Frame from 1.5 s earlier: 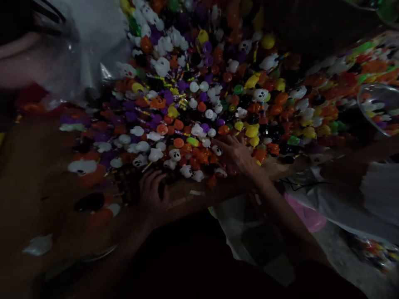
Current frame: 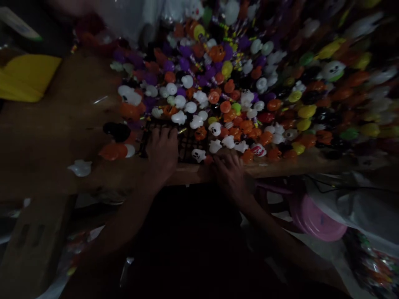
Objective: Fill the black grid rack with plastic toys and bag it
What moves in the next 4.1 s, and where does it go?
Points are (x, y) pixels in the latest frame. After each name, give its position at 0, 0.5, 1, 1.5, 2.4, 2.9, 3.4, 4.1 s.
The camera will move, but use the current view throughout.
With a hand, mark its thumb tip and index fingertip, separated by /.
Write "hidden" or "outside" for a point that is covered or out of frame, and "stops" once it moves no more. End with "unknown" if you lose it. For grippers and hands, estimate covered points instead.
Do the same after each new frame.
white ghost stick toy with black face: (199, 154) (211, 149) (179, 146) (166, 143) hidden hidden (144, 146) (133, 150)
white and yellow skull stick toy: hidden hidden hidden hidden hidden hidden (156, 132) (117, 113)
left hand: (174, 142)/(176, 134) (238, 95)/(243, 80) (137, 186)/(137, 181) (151, 162)/(142, 157) unknown
right hand: (214, 165)/(210, 158) (220, 159)/(215, 156) (166, 156)/(169, 159) (146, 158)/(152, 159) (219, 115)/(213, 119) (209, 115)/(208, 118) (188, 144)/(190, 141) (162, 137)/(164, 139)

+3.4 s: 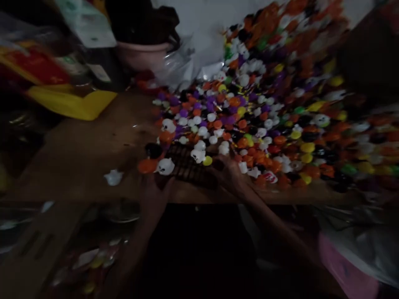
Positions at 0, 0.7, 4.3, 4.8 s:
white and yellow skull stick toy: (199, 154) (191, 146) (167, 153) (167, 153)
white stick toy with red face: hidden hidden (306, 40) (206, 152)
orange pumpkin stick toy: hidden hidden (311, 66) (214, 165)
left hand: (163, 182)/(157, 177) (160, 160)/(168, 156) (262, 144)/(252, 120) (222, 171)/(218, 170)
right hand: (207, 167)/(209, 164) (189, 159)/(188, 161) (307, 40)/(305, 33) (199, 160)/(206, 136)

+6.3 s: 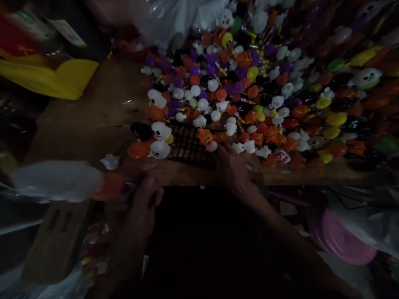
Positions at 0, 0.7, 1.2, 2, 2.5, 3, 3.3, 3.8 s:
white stick toy with red face: (62, 181) hidden hidden (172, 145) (223, 98) (191, 81) (175, 96) (180, 100)
orange pumpkin stick toy: (206, 137) (176, 114) (176, 112) (170, 119) (171, 117) (167, 119) (166, 120) (168, 124)
right hand: (216, 154)/(211, 152) (174, 127)/(172, 126) (174, 127)/(172, 129) (185, 131)/(179, 128) (202, 128)/(197, 128) (180, 105)/(176, 105) (175, 116)/(168, 112) (176, 118)/(173, 115)

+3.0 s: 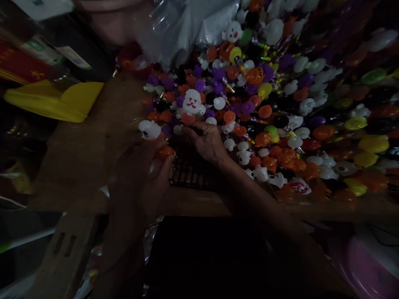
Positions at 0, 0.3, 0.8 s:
white stick toy with red face: (193, 104) (176, 119) (182, 123)
right hand: (182, 129)/(177, 129) (176, 140)/(169, 135) (177, 142)/(174, 138)

